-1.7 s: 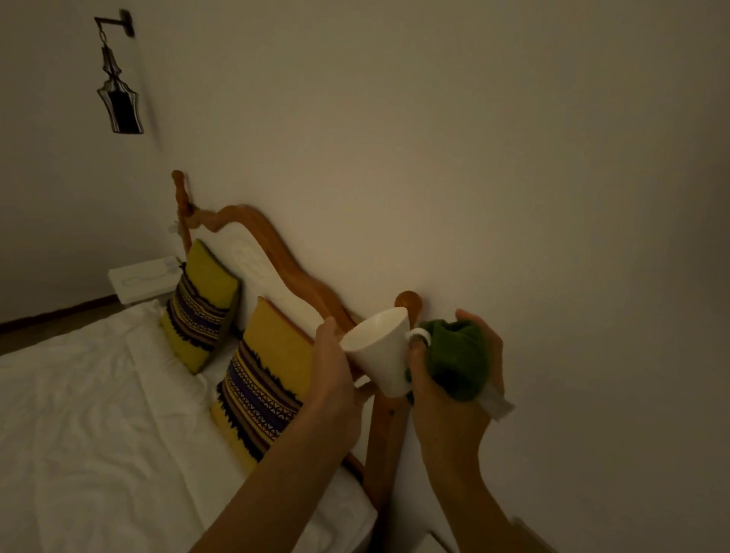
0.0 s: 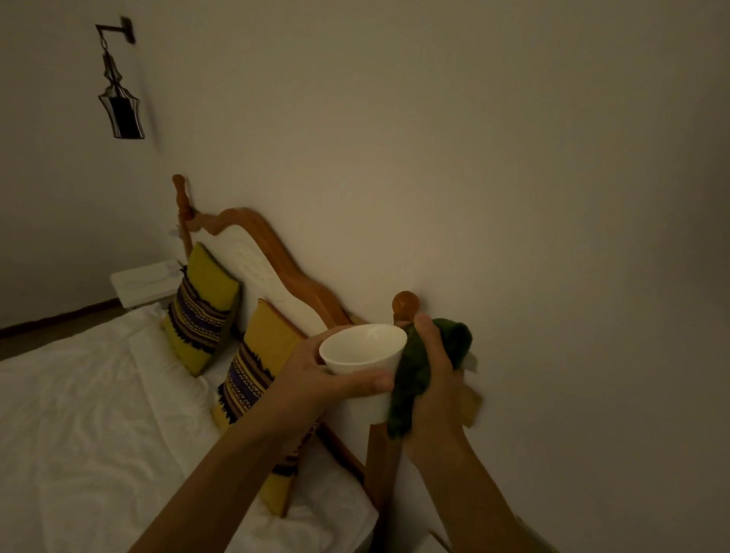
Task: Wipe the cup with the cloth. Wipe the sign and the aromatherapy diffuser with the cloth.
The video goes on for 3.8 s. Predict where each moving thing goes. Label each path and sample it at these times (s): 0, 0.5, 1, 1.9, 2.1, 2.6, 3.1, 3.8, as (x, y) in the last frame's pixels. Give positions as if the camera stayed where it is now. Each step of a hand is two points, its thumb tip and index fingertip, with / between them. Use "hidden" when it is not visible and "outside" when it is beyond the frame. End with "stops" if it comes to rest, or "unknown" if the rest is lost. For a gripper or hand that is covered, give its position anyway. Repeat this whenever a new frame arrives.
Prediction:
white ceramic cup: (364, 365) (335, 327) (353, 348) (303, 382) (193, 427) outside outside outside
green cleaning cloth: (424, 365) (421, 364) (418, 362) (371, 384) (292, 440) (121, 550) outside outside
left hand: (391, 392)/(385, 337) (353, 318)/(360, 328) (356, 336)/(345, 323) (327, 380)/(311, 356) (224, 416)/(205, 400) outside outside outside

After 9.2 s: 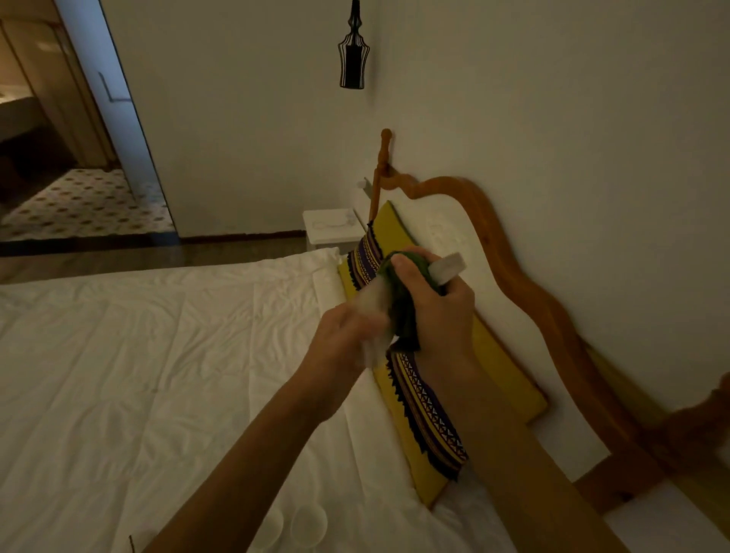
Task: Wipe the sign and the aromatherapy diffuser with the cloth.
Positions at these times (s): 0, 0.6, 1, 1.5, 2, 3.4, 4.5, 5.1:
green cleaning cloth: (406, 296) (396, 338) (415, 317) (406, 342) (381, 359) (265, 498) (237, 507) (236, 504)
small no-smoking sign: (374, 319) (343, 320) (391, 344) (371, 329) (362, 317) (216, 544) (211, 547) (211, 547)
left hand: (396, 328)/(403, 293) (338, 305)/(348, 302) (395, 342)/(398, 322) (374, 331)/(378, 322) (359, 307)/(367, 305) outside/(220, 537) outside outside
right hand: (396, 261)/(404, 251) (389, 288)/(382, 297) (420, 277)/(415, 279) (428, 308)/(413, 312) (390, 314)/(390, 311) (277, 457)/(272, 462) (248, 470)/(242, 476) (246, 467)/(242, 473)

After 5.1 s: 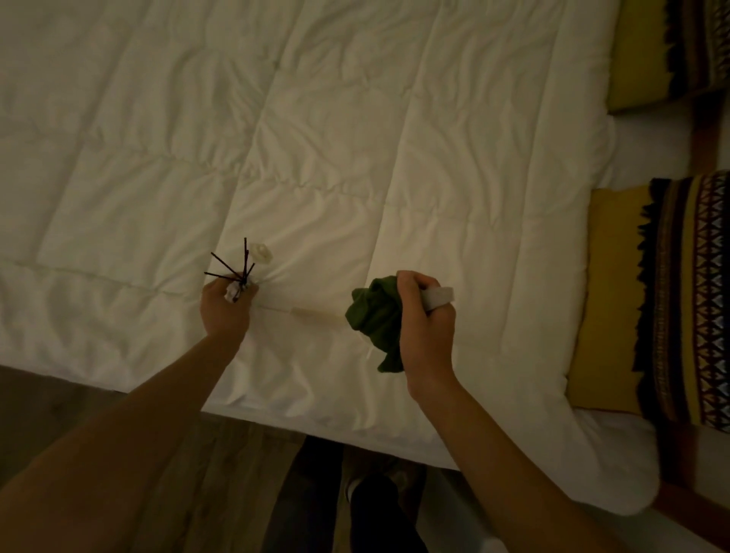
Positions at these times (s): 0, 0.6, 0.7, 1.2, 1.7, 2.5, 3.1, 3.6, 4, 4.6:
green cleaning cloth: (378, 318) (569, 256) outside hidden hidden hidden hidden hidden hidden hidden
left hand: (254, 287)/(242, 279) (467, 183)/(475, 118) (716, 125)/(710, 36) unknown
right hand: (405, 276)/(395, 279) (700, 129)/(688, 121) unknown

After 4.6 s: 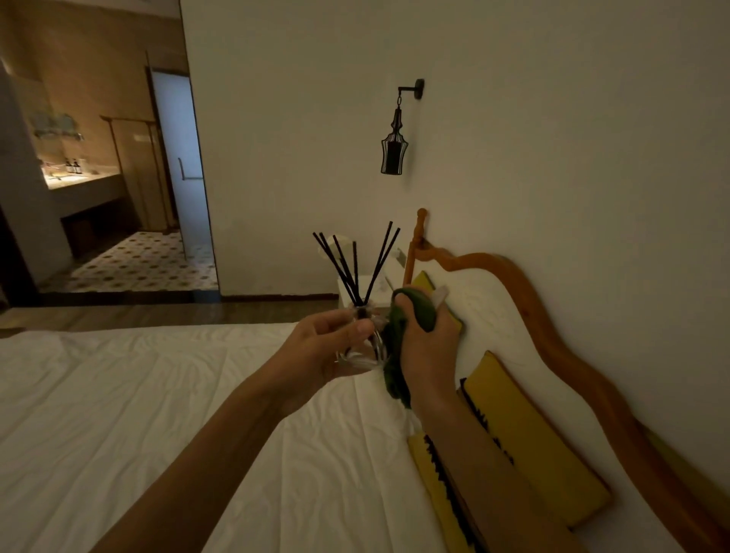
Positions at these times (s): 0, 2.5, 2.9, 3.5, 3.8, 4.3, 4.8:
green cleaning cloth: (403, 340) (370, 395) (384, 395) (394, 415) (422, 359) (406, 381) (387, 378)
glass reed diffuser with white flower: (363, 339) (374, 337) (386, 348) (386, 364) (382, 365) (368, 358) (360, 353)
left hand: (371, 323)/(385, 317) (375, 312)/(372, 316) (386, 320)/(383, 331) (422, 385)/(397, 339) (409, 399)/(383, 347) (383, 379)/(373, 314) (341, 332)/(369, 320)
right hand: (400, 290)/(410, 282) (405, 348)/(370, 341) (420, 342)/(395, 337) (417, 361)/(418, 357) (431, 311)/(427, 314) (417, 319)/(395, 326) (410, 325)/(389, 325)

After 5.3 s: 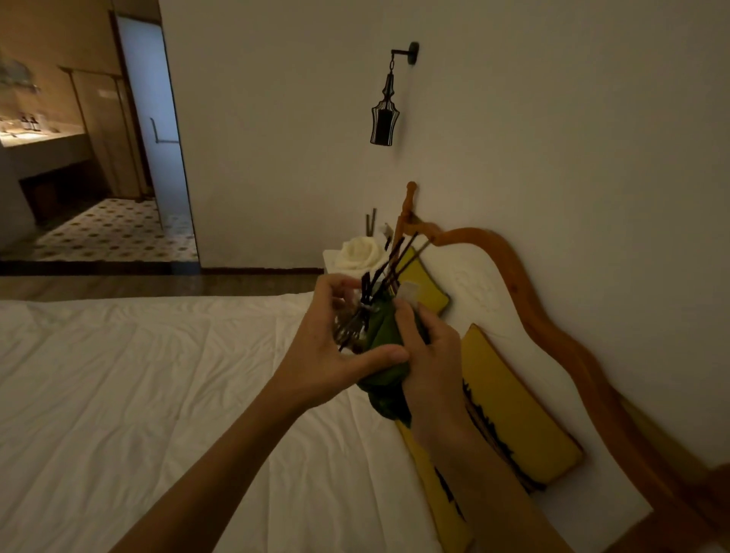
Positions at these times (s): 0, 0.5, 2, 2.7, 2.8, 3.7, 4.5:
green cleaning cloth: (386, 356) (383, 373) (270, 421) (257, 510) (257, 527) (229, 552) outside
glass reed diffuser with white flower: (356, 326) (344, 358) (220, 417) (208, 519) (193, 545) outside outside
left hand: (404, 352)/(368, 276) (380, 352)/(369, 301) (245, 404)/(233, 399) (225, 513)/(200, 511) (212, 535)/(186, 539) outside outside
right hand: (398, 301)/(378, 300) (381, 308)/(373, 323) (276, 377)/(270, 397) (262, 469)/(260, 488) (262, 486)/(261, 506) (234, 511)/(232, 533) outside

